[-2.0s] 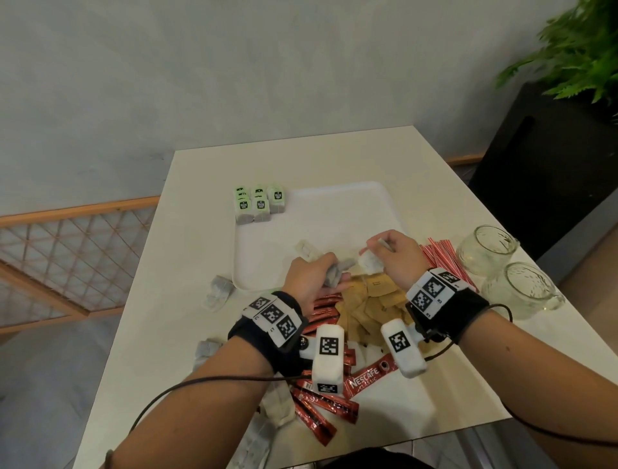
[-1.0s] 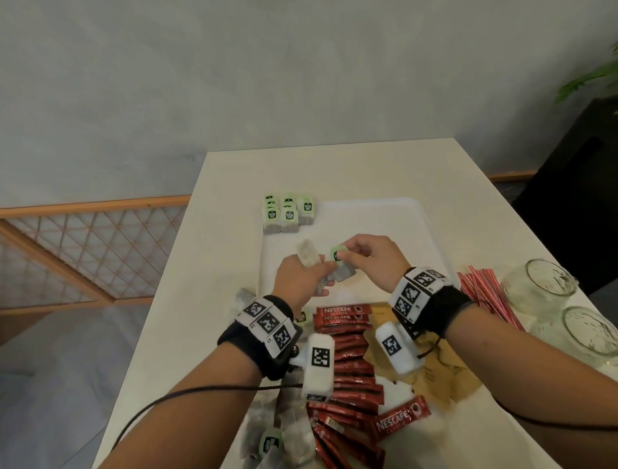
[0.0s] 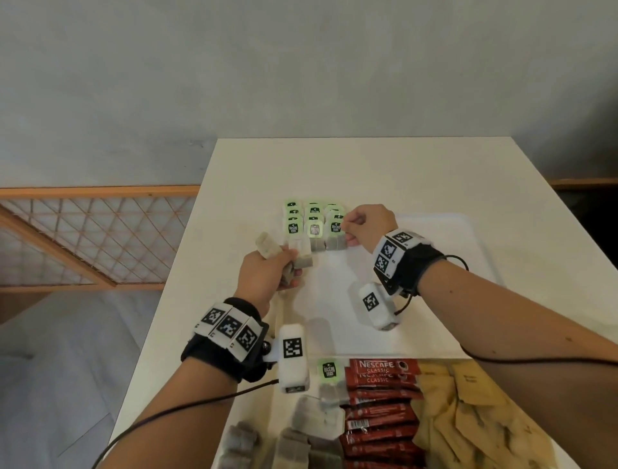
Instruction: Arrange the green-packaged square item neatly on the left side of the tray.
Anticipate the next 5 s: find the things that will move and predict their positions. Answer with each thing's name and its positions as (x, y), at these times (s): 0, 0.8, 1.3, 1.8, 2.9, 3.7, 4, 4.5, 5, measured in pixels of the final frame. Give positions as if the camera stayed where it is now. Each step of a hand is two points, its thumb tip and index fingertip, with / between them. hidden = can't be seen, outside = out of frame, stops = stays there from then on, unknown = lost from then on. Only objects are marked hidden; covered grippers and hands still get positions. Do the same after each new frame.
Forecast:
bunch of tea bags: (282, 257) (326, 259) (316, 261) (272, 272) (301, 261) (322, 263) (284, 266) (272, 256) (325, 265)
green-tagged tea bag: hidden (353, 268) (339, 275) (309, 258) (293, 243) stops
green-tagged tea bag: hidden hidden hidden hidden (351, 261) (350, 278) (332, 260) (316, 241) (317, 242)
left hand: (293, 251)/(294, 255) (345, 255)/(341, 260) (332, 273)/(332, 272) (285, 262)/(292, 269) (321, 271)/(318, 273) (338, 277)/(340, 281) (289, 258)/(301, 258) (277, 257)/(288, 255) (337, 264)/(336, 254)
right hand: (344, 225)/(345, 222) (354, 250)/(362, 256) (348, 255)/(344, 247) (316, 242)/(316, 245) (355, 242)/(360, 250) (351, 264)/(353, 267) (336, 249)/(336, 248) (323, 230)/(323, 228) (338, 252)/(344, 254)

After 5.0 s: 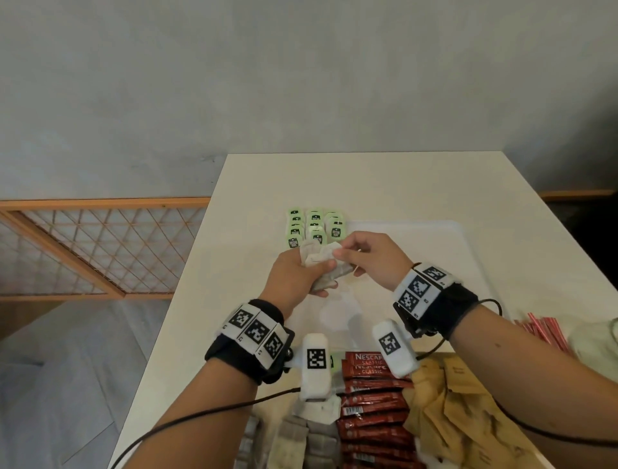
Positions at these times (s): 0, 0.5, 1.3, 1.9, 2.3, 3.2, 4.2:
bunch of tea bags: (323, 264) (331, 265) (310, 275) (300, 259) (320, 259) (315, 260) hidden
green-tagged tea bag: hidden (352, 272) (342, 267) (334, 247) stops
green-tagged tea bag: hidden hidden hidden hidden hidden (340, 268) (296, 258)
left hand: (334, 262)/(333, 254) (351, 268)/(350, 265) (319, 271)/(322, 269) (301, 261)/(306, 260) (331, 265)/(331, 258) (332, 263)/(333, 269) (268, 267)/(277, 272)
right hand: (335, 252)/(340, 255) (352, 258)/(356, 265) (348, 256)/(350, 259) (340, 232)/(345, 228) (333, 257)/(334, 256) (342, 248)/(340, 242) (300, 240)/(299, 238)

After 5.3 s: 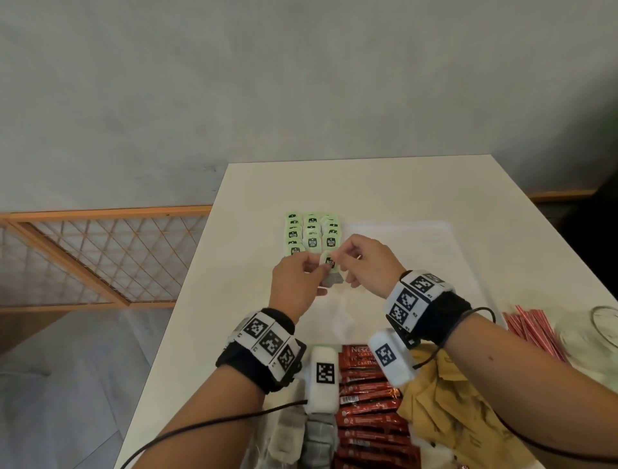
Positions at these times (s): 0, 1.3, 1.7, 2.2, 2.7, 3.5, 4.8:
green-tagged tea bag: (330, 269) (314, 254) stops
green-tagged tea bag: hidden hidden hidden hidden (352, 407) (365, 393) (393, 370)
left hand: (325, 263)/(326, 266) (298, 284)/(291, 274) (296, 404)/(270, 403) (299, 422)/(272, 430) (355, 405)/(350, 396) outside/(295, 358) (336, 384)/(323, 374)
right hand: (332, 252)/(340, 257) (331, 284)/(340, 267) (344, 373)/(343, 361) (365, 403)/(363, 388) (347, 425)/(356, 412) (375, 398)/(374, 395) (400, 366)/(405, 371)

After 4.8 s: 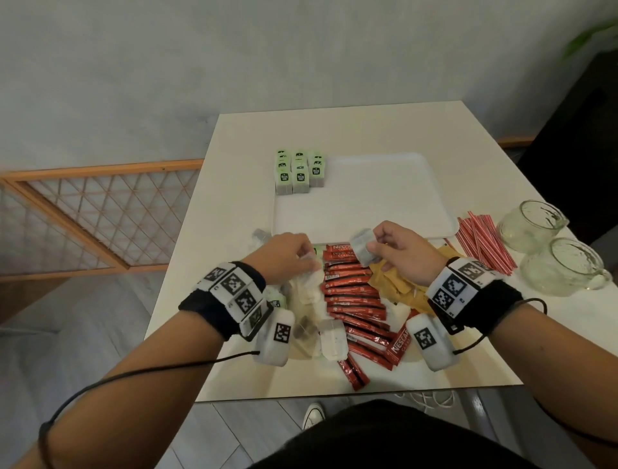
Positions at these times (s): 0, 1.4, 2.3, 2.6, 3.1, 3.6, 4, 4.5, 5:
bunch of tea bags: (311, 266) (333, 221) (330, 202) (314, 198) (297, 189) (284, 187) (298, 181) (301, 179) hidden
green-tagged tea bag: (363, 247) (348, 213) (347, 207) (329, 201) (325, 196) (315, 179) stops
left hand: (319, 261)/(309, 258) (340, 200)/(348, 206) (340, 207)/(336, 204) (327, 198)/(322, 199) (297, 184)/(300, 186) (284, 183)/(287, 185) (301, 175)/(305, 175) (317, 180)/(318, 186) (290, 184)/(292, 182)
right hand: (368, 244)/(372, 246) (352, 201)/(352, 203) (345, 192)/(352, 199) (336, 191)/(331, 190) (328, 184)/(328, 187) (319, 168)/(320, 167) (307, 169)/(310, 171) (310, 172)/(317, 182) (306, 187)/(308, 190)

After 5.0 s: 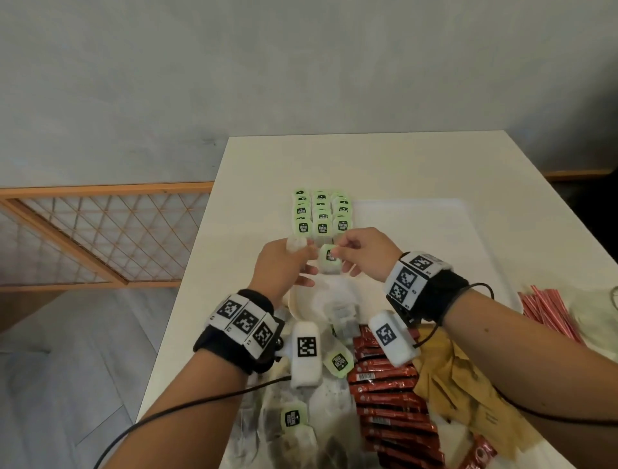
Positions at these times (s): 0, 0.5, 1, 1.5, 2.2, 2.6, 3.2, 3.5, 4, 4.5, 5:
green-tagged tea bag: (329, 260) (306, 244) hidden hidden (303, 236) stops
green-tagged tea bag: (296, 245) (265, 229) (295, 237) (341, 232) (339, 266) (325, 243) stops
green-tagged tea bag: hidden hidden hidden hidden (342, 324) (342, 324) (342, 324) (370, 321) (384, 328) (383, 314) (364, 288)
green-tagged tea bag: (337, 359) (337, 359) (337, 359) (337, 359) (337, 359) (337, 359) (337, 359) (337, 359) (347, 337) (369, 317) (353, 303)
left hand: (315, 248)/(318, 245) (267, 222)/(278, 220) (299, 240)/(304, 240) (345, 234)/(333, 225) (319, 258)/(320, 257) (310, 248)/(299, 241) (314, 296)/(317, 291) (327, 347)/(336, 320) (349, 333)/(337, 331) (379, 308)/(378, 310) (358, 288)/(355, 287)
right hand: (333, 249)/(336, 253) (312, 233)/(309, 233) (309, 218)/(309, 219) (349, 218)/(354, 225) (339, 255)/(342, 256) (330, 232)/(328, 230) (325, 310)/(329, 301) (355, 307)/(358, 307) (382, 312)/(389, 315) (382, 293)/(394, 301) (373, 271)/(375, 271)

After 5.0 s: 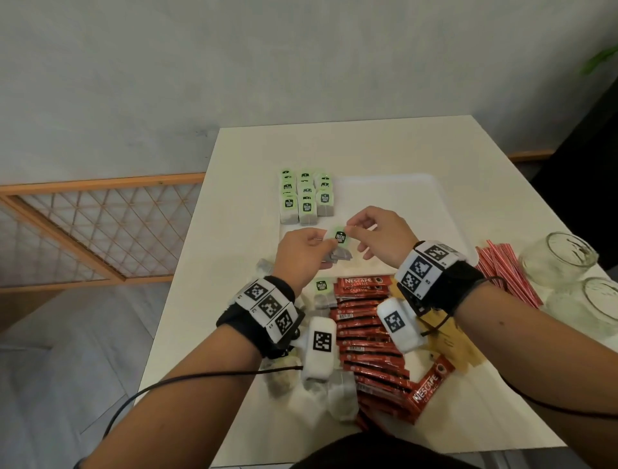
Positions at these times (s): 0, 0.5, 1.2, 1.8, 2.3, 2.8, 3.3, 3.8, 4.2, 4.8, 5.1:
green-tagged tea bag: (340, 242) (328, 225) (324, 208) stops
green-tagged tea bag: (331, 254) (309, 220) (289, 213) stops
green-tagged tea bag: hidden hidden hidden hidden (344, 401) (344, 401) (347, 362) (352, 287) (351, 278) (358, 267) (360, 263)
green-tagged tea bag: hidden hidden hidden hidden hidden hidden (333, 349) (322, 285) (323, 271) hidden hidden
red Nescafe sachets: (371, 346) (371, 346) (371, 346) (371, 346) (371, 346) (371, 346) (383, 356) (370, 338) stops
left hand: (334, 241)/(333, 242) (307, 210)/(309, 219) (283, 213)/(283, 214) (285, 213)/(278, 202) (332, 316)/(327, 315) (332, 404)/(321, 356) (343, 357)/(329, 341) (326, 287)/(319, 282) (336, 268)/(328, 273) (334, 273)/(306, 290) (328, 291)/(312, 288)
right hand: (347, 226)/(349, 227) (336, 213)/(337, 217) (329, 201)/(331, 198) (340, 205)/(344, 198) (354, 362)/(365, 332) (365, 418)/(367, 347) (354, 368)/(348, 358) (353, 281)/(350, 267) (349, 271)/(346, 256) (356, 262)/(363, 268) (359, 258)/(365, 263)

